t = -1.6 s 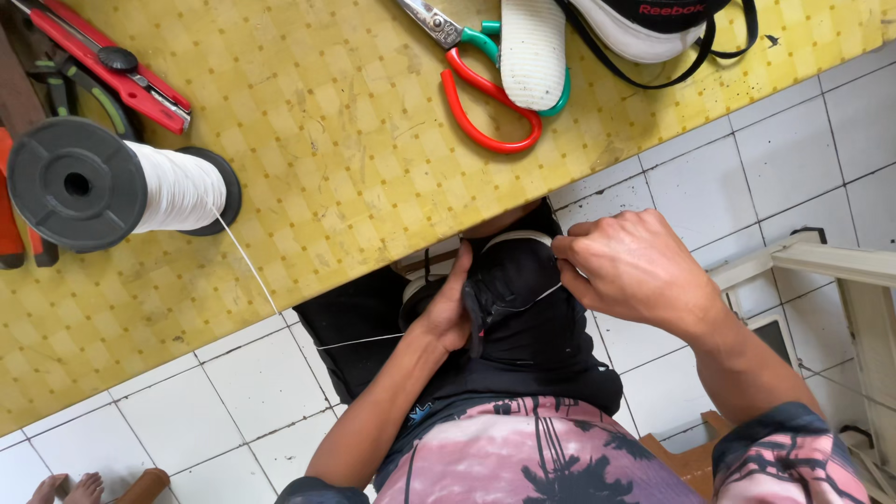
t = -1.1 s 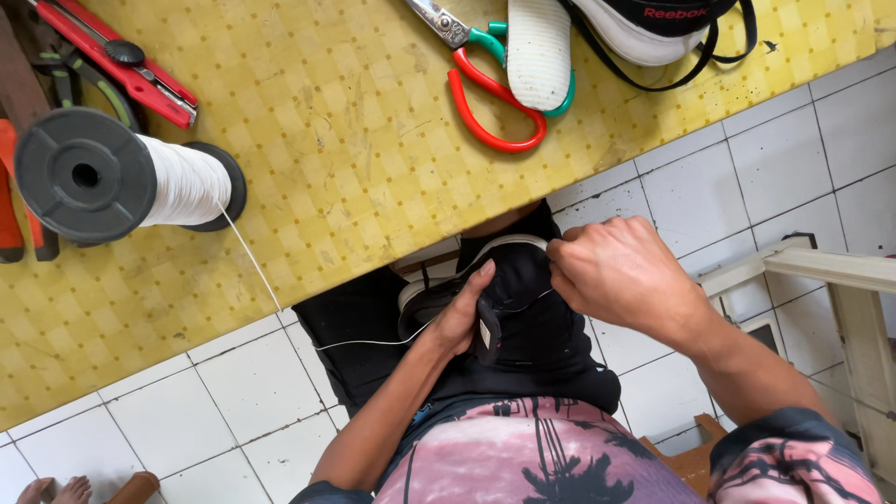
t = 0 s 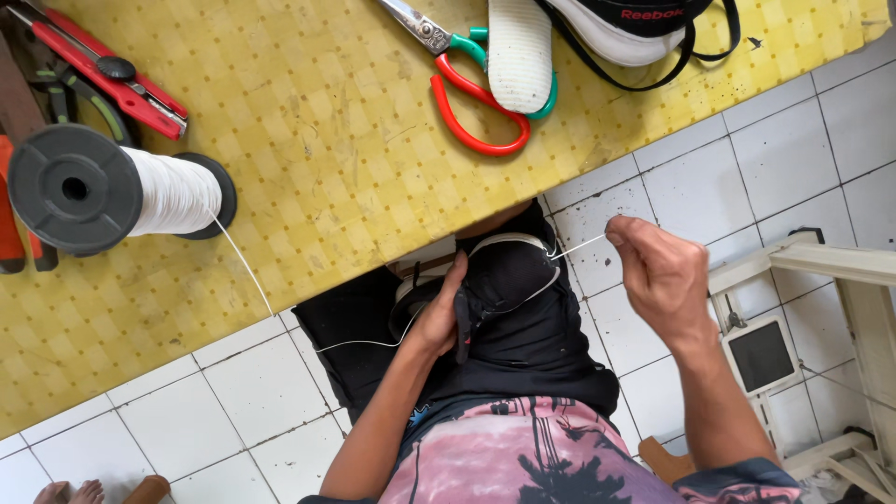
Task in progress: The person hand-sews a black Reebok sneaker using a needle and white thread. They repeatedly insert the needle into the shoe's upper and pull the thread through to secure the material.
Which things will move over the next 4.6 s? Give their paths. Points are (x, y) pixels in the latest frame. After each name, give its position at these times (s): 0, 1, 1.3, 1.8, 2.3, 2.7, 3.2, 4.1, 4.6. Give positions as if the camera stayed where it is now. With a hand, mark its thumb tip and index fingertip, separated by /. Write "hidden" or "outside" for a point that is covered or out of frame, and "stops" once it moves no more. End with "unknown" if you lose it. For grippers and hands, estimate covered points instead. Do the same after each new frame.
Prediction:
sewing awl needle with dark handle: (613, 235) (590, 293) (617, 257) (576, 281) (614, 286) hidden hidden hidden (585, 265)
white thread: (350, 342) (359, 342) (356, 342) (352, 338) (349, 340) (356, 339) (357, 375) (360, 342) (363, 341)
left hand: (461, 257)/(499, 262) (463, 248)/(481, 285) (449, 262)/(484, 255) (440, 265)/(465, 257) (465, 240)/(488, 259) (457, 269)/(477, 283) (362, 386)/(349, 402) (356, 394)/(391, 344) (451, 257)/(508, 267)
right hand: (618, 237)/(608, 249) (575, 263)/(564, 282) (603, 283)/(618, 207) (560, 269)/(569, 202) (600, 309)/(611, 307) (517, 266)/(528, 239) (525, 259)/(578, 279) (526, 264)/(576, 285) (541, 272)/(574, 286)

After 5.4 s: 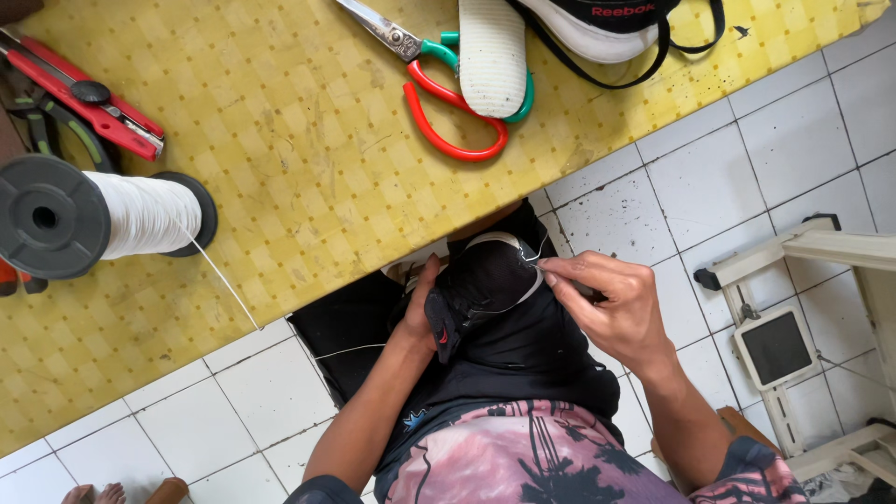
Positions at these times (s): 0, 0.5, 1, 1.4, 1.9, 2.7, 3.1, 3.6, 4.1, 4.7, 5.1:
sewing awl needle with dark handle: (580, 286) (576, 283) (535, 255) hidden hidden (549, 262) (539, 259) (546, 259) (563, 255) (584, 250) (590, 296)
white thread: (350, 349) (350, 348) (350, 353) (349, 358) (343, 360) (348, 394) (361, 368) (345, 356) (346, 361) (347, 355) (349, 351)
left hand: (430, 259)/(487, 267) (435, 264)/(488, 270) (451, 277)/(495, 279) (474, 293)/(504, 296) (449, 282)/(495, 280) (347, 412)/(350, 410) (347, 383)/(352, 386) (449, 250)/(505, 261) (471, 256)/(505, 266) (445, 266)/(489, 284) (432, 292)/(448, 287)
right hand: (549, 278)/(537, 276) (552, 276)/(537, 276) (543, 273)/(551, 290) (553, 278)/(551, 292) (545, 273)/(554, 283) (553, 268)/(575, 284) (548, 265)/(571, 282) (548, 264)/(573, 275) (565, 272)/(555, 274) (584, 259)/(587, 263) (558, 312)/(566, 297)

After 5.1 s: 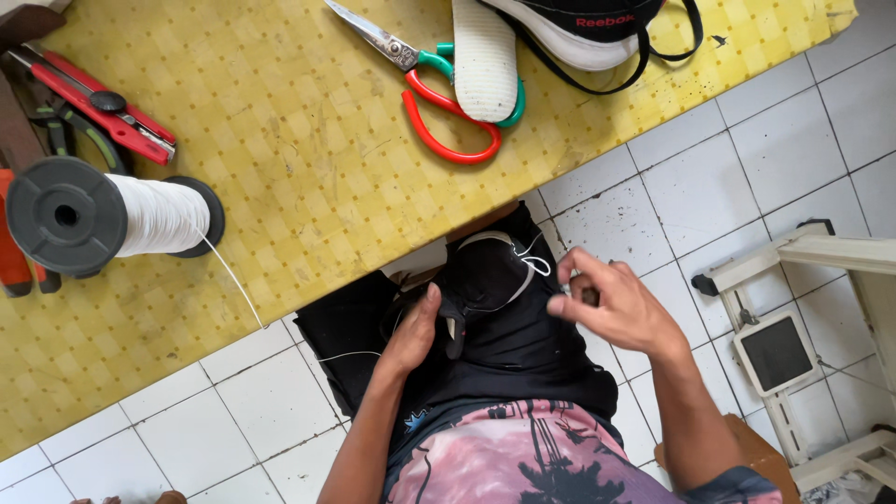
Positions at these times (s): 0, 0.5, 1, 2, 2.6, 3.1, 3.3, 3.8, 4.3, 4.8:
sewing awl needle with dark handle: (584, 294) (575, 257) (578, 267) (641, 263) (572, 268) (583, 264) (587, 263) hidden hidden hidden
left hand: (431, 294)/(447, 290) (429, 283)/(449, 286) (436, 271)/(449, 282) (412, 270)/(462, 271) (421, 253)/(465, 286) (430, 258)/(469, 277) (437, 250)/(475, 274) (335, 368)/(322, 391) (295, 394)/(296, 415) (300, 372)/(314, 367)
right hand: (553, 309)/(561, 295) (547, 247)/(546, 260) (542, 287)/(548, 301) (654, 246)/(632, 216) (534, 276)/(532, 221) (624, 294)/(626, 254) (559, 254)/(560, 227) (509, 266)/(552, 274) (512, 262)/(556, 288) (512, 270)/(560, 289)

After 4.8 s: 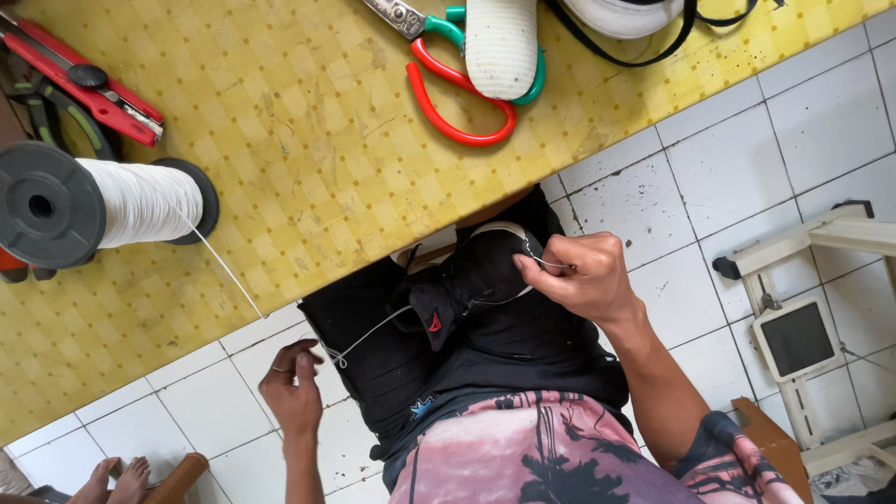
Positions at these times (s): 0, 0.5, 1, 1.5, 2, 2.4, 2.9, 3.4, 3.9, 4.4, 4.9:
black Reebok sneaker: (466, 279) (484, 276) (474, 273) (474, 274) (484, 275) (481, 277) (475, 277) (458, 283) (461, 285) (480, 276) (478, 276)
sewing awl needle with dark handle: hidden (576, 251) (581, 282) (577, 265) (576, 264) (538, 251) (559, 253) (560, 250) (560, 254) (554, 258) (582, 242)
white thread: (342, 354) (355, 332) (355, 329) (355, 329) (357, 331) (356, 335) (350, 340) (369, 370) (372, 349) (354, 334) (356, 338)
left hand: (304, 359)/(319, 353) (439, 250)/(494, 258) (418, 233)/(490, 236) (422, 236)/(491, 240) (434, 246)/(495, 254) (463, 269)/(513, 277) (436, 289)/(469, 288) (371, 384)/(375, 378) (392, 349)/(398, 350) (435, 239)/(503, 249) (473, 260)/(514, 272)
right hand: (522, 263)/(573, 285) (539, 249)/(569, 278) (552, 284)/(538, 272) (551, 262)/(534, 257) (559, 265)/(549, 269) (551, 269)/(559, 277) (543, 266)/(558, 272) (553, 263)/(544, 260) (554, 261)/(554, 266) (549, 269)/(556, 278) (541, 269)/(540, 268)

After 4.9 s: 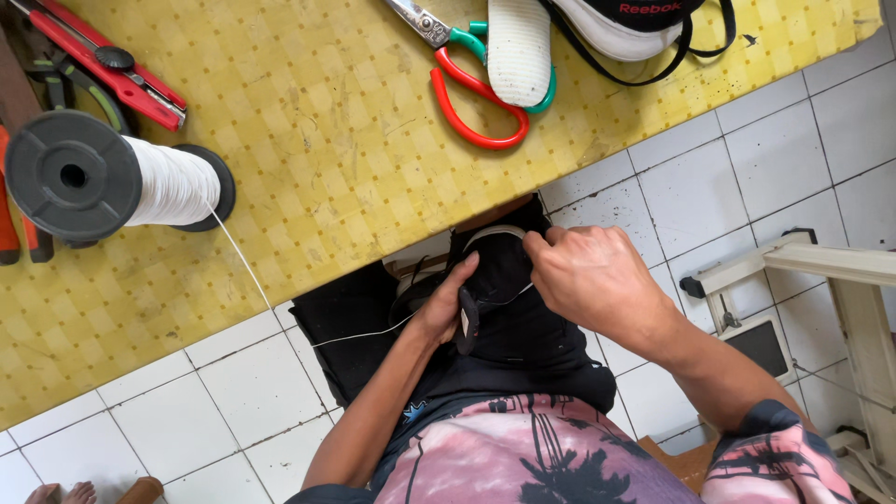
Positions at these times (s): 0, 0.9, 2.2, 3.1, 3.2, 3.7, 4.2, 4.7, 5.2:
sewing awl needle with dark handle: (584, 243) (624, 222) (604, 287) (655, 247) (664, 233) (615, 267) (604, 264) (563, 252) hidden
white thread: (357, 336) (351, 335) (357, 330) (357, 328) (355, 330) (354, 331) (361, 329) (356, 349) (339, 360)
left hand: (476, 261)/(512, 275) (437, 298)/(461, 302) (479, 300)/(469, 285) (465, 297)/(456, 312) (470, 305)/(453, 315) (467, 297)/(459, 304) (464, 300)/(460, 307) (360, 362)/(333, 382) (298, 389)/(294, 406)
right hand: (548, 266)/(545, 266) (624, 230)/(616, 229) (580, 311)/(560, 280) (658, 231)/(637, 218) (659, 224)/(646, 205) (592, 274)/(597, 286) (577, 255)/(575, 226) (522, 263)/(553, 260) (522, 263)/(581, 269)

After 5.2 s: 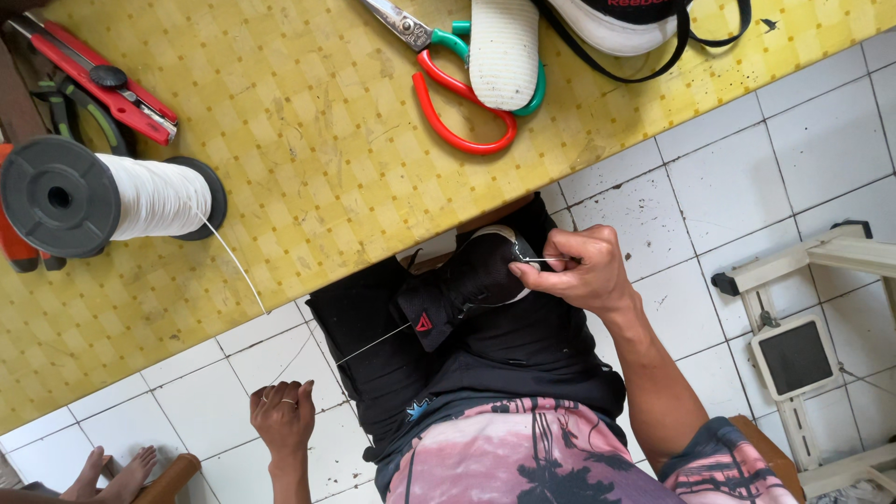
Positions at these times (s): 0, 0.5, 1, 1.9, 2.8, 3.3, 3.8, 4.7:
black Reebok sneaker: (462, 283) (463, 281) (463, 282) (462, 284) (478, 275) (477, 277) (478, 276) (484, 273)
sewing awl needle with dark handle: hidden hidden hidden hidden (564, 268) (572, 297) (573, 283) (550, 267)
white thread: (339, 363) (337, 363) (375, 368) (376, 376) (357, 337) stops
left hand: (307, 386)/(304, 402) (251, 397)/(285, 418) (411, 356)/(381, 395) (394, 380)/(361, 412) (429, 263)/(483, 267) (421, 262)/(482, 265) (422, 263)/(483, 266) (434, 264)/(486, 269)
right hand: (517, 271)/(578, 278) (514, 275)/(567, 278) (517, 268)/(574, 269) (519, 265)/(560, 274) (528, 280)/(539, 272) (547, 292)/(533, 283) (553, 280)/(535, 276) (549, 272)/(541, 276)

